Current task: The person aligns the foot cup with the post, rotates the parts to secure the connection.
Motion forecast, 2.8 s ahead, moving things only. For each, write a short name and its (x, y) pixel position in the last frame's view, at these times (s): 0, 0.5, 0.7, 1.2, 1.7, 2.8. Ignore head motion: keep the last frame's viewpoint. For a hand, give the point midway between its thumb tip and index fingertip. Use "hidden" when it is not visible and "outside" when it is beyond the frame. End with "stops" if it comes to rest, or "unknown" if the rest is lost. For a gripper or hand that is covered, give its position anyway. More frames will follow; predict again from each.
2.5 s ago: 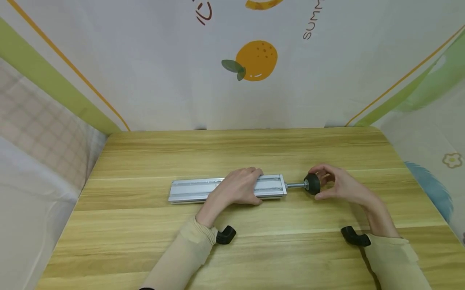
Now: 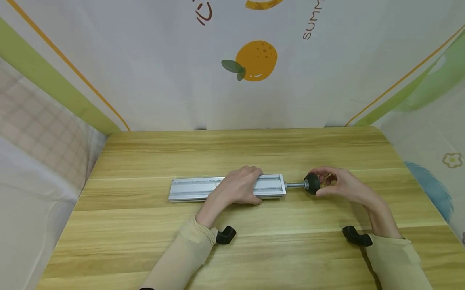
left hand: (258, 188) (258, 189) (259, 189) (260, 191) (260, 191) (243, 183)
right hand: (310, 184) (310, 184) (310, 184) (309, 185) (309, 184) (311, 167)

